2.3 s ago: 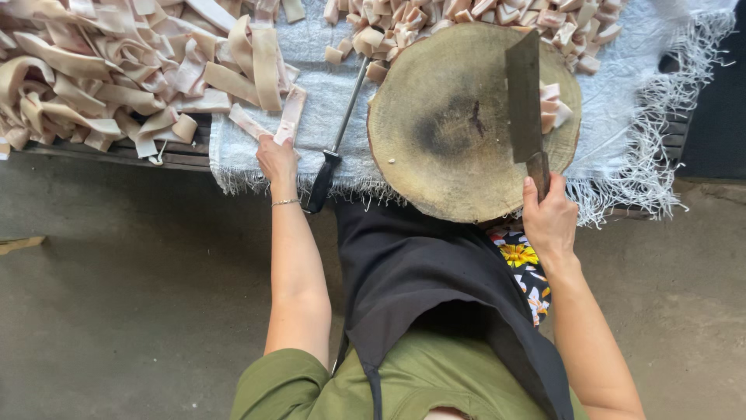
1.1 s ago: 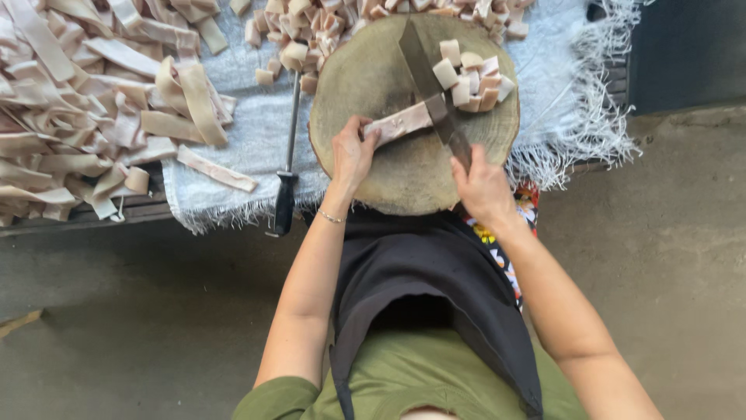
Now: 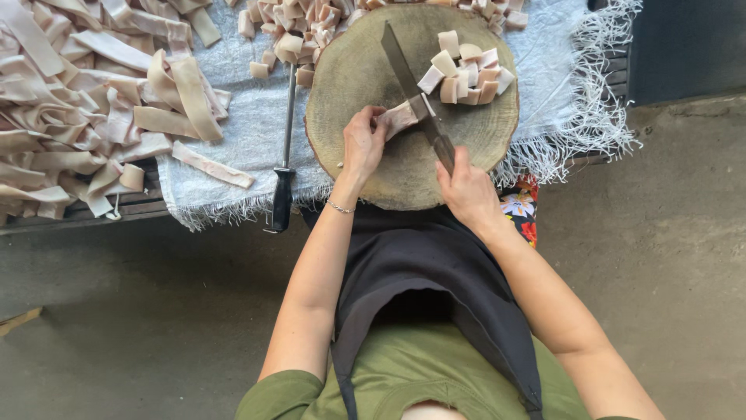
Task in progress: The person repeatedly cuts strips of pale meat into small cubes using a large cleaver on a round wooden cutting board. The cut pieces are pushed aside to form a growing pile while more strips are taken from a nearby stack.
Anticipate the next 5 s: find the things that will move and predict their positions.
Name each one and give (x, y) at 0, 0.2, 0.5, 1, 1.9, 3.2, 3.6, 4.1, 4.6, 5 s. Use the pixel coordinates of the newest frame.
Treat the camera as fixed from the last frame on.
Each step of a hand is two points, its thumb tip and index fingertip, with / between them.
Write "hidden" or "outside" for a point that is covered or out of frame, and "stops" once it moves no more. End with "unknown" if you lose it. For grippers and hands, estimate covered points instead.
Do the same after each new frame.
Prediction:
large cleaver with wooden handle: (416, 97) (435, 89) (446, 64) (468, 65) (383, 129) (460, 72) (430, 91) (409, 99) (395, 106) (443, 70)
pale meat strip: (212, 165) (212, 165) (212, 165) (212, 165) (211, 165) (391, 117) (385, 123) stops
left hand: (386, 120)/(382, 112) (386, 119)/(383, 111) (389, 118)/(384, 112) (387, 116)/(382, 105) (220, 172)/(208, 173) (353, 134)/(347, 129) (352, 137)/(350, 130) (356, 136)/(357, 127) (363, 133)/(361, 126) (369, 131)/(369, 124)
right hand: (437, 163)/(454, 150) (456, 158)/(468, 145) (452, 155)/(472, 137) (471, 152)/(489, 139) (422, 189)/(431, 176) (472, 148)/(489, 132) (453, 151)/(468, 141) (434, 161)/(450, 150) (421, 164)/(439, 152) (452, 150)/(471, 140)

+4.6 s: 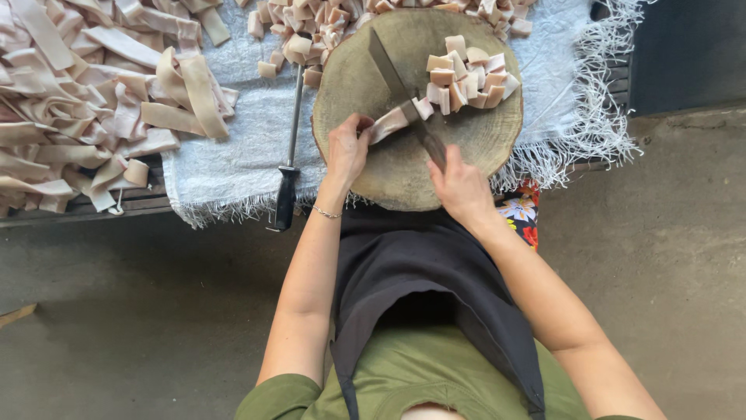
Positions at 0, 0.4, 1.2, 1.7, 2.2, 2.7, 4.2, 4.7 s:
large cleaver with wooden handle: (406, 102) (456, 67) (388, 108) (379, 108) (410, 85) (422, 78) stops
small heap of meat cubes: (471, 77) (471, 77) (471, 77) (471, 77) (448, 47) (455, 60) stops
tangled handful of meat strips: hidden hidden hidden hidden (87, 73) (86, 48) (240, 105) (240, 105)
left hand: (371, 129)/(369, 121) (378, 127)/(378, 119) (375, 124)/(370, 116) (237, 105)/(228, 96) (121, 52)/(80, 59) (116, 24)/(89, 42) (225, 158)/(221, 138) (226, 127)/(224, 116)
right hand: (429, 160)/(446, 149) (462, 145)/(480, 136) (415, 167)/(432, 153) (422, 171)/(432, 156) (433, 142)/(449, 131) (437, 136)/(456, 126) (437, 147)/(453, 137) (437, 146)/(455, 137)

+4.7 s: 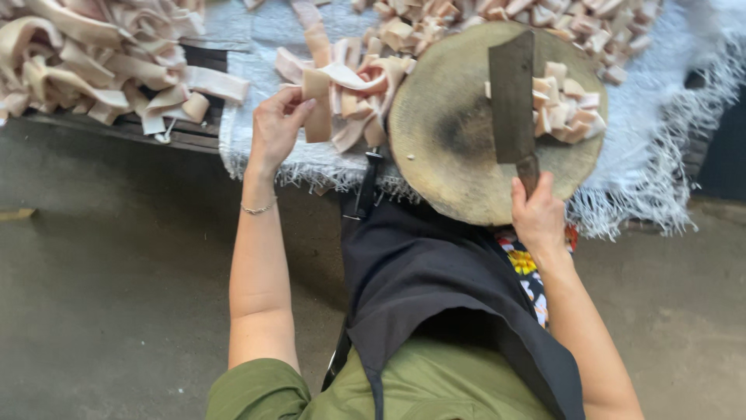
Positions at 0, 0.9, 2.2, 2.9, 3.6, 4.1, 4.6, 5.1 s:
large cleaver with wooden handle: (515, 113) (523, 124) (480, 118) (476, 114) (459, 120) (517, 101) (548, 122) (461, 145)
pale meat strip: (316, 105) (481, 151) (457, 135) (451, 135) (458, 138) (452, 140) (475, 106) hidden
left hand: (315, 102)/(314, 90) (465, 163)/(452, 146) (444, 135)/(434, 129) (445, 129)/(438, 124) (450, 133)/(445, 127) (446, 131)/(445, 121) (470, 116)/(464, 112) (349, 70)/(351, 53)
right hand: (515, 180)/(534, 176) (520, 194)/(537, 187) (485, 184)/(505, 175) (486, 181)/(504, 177) (472, 191)/(493, 182) (514, 174)/(516, 174) (534, 204)/(536, 203) (483, 214)/(494, 205)

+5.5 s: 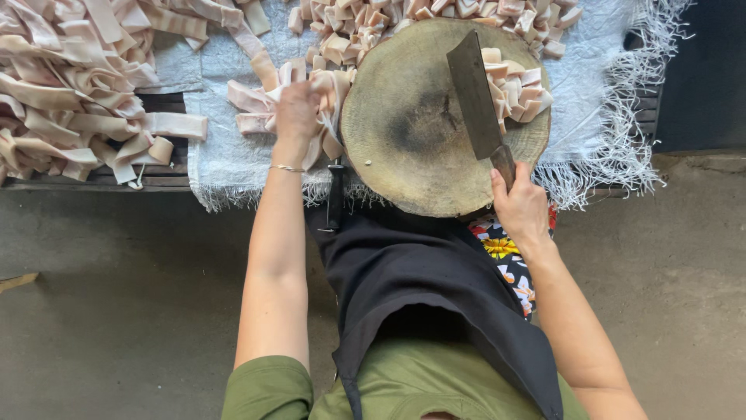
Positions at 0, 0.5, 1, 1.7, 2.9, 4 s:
large cleaver with wooden handle: (479, 110) (478, 105) (479, 102) (447, 101) (436, 103) (416, 108)
pale meat strip: (297, 77) (419, 123) (425, 125) (408, 131) (418, 132) (419, 135)
left hand: (317, 92)/(315, 90) (452, 172)/(437, 125) (397, 129)/(387, 119) (381, 134)/(378, 129) (402, 133)/(398, 131) (400, 136)/(396, 123)
right hand: (493, 171)/(509, 165) (489, 171)/(506, 164) (490, 168)/(506, 160) (469, 164)/(482, 153) (459, 168)/(473, 160) (441, 176)/(460, 163)

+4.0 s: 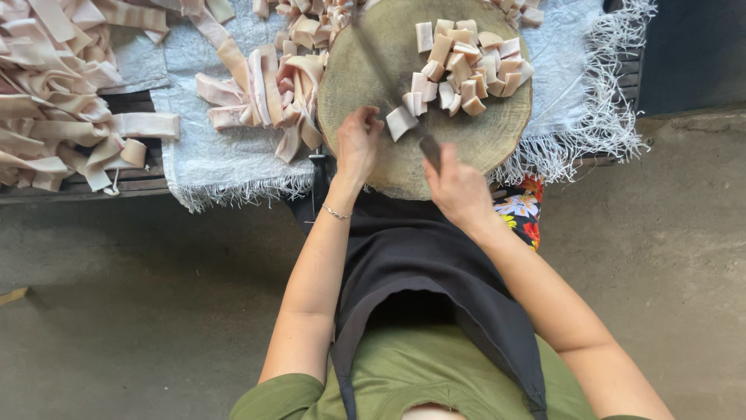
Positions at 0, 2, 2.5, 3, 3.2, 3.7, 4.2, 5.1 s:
large cleaver with wooden handle: (394, 93) outside (499, 73) (498, 86) (478, 92) (506, 76) (530, 76) (464, 75)
tangled handful of meat strips: (263, 97) (263, 97) (263, 97) (279, 95) (298, 80) (287, 99) (282, 94) (282, 94)
pale meat strip: hidden hidden hidden hidden hidden (343, 61) (353, 50) (434, 95)
right hand: (425, 162)/(444, 147) outside (510, 144)/(525, 130) (499, 155)/(518, 141) (490, 160)/(509, 142) (519, 147)/(530, 142) (531, 152)/(544, 147) (476, 144)/(492, 131)

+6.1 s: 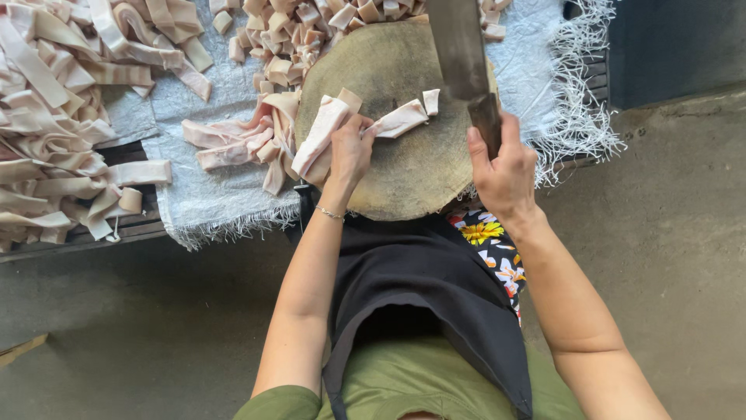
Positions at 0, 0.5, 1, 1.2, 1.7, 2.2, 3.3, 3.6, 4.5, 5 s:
large cleaver with wooden handle: (463, 52) (439, 79) (418, 101) (443, 76) (418, 92) (394, 95) (446, 112) (452, 101) stops
pale meat strip: (396, 120) (397, 125) (404, 126) (407, 123) (405, 121) (393, 143) hidden hidden hidden hidden
thick pale meat strip: (319, 135) (319, 135) (319, 135) (319, 135) (319, 135) (319, 135) (323, 116) (390, 115) (391, 125) (391, 125)
left hand: (374, 128)/(368, 124) (379, 129)/(374, 124) (391, 128)/(380, 126) (395, 125)/(387, 124) (396, 126)/(391, 122) (369, 135)/(364, 121) (305, 135)/(298, 114) (372, 158)/(372, 125) (332, 127)/(313, 110) (300, 122)/(303, 112)
right hand: (472, 135)/(489, 120) (458, 146)/(471, 137) (442, 159)/(457, 148) (460, 142)/(475, 129) (442, 154)/(457, 142) (422, 168)/(441, 150) (466, 178)/(481, 165) (469, 169)/(485, 157) (464, 168)/(484, 154) (469, 170)/(488, 158)

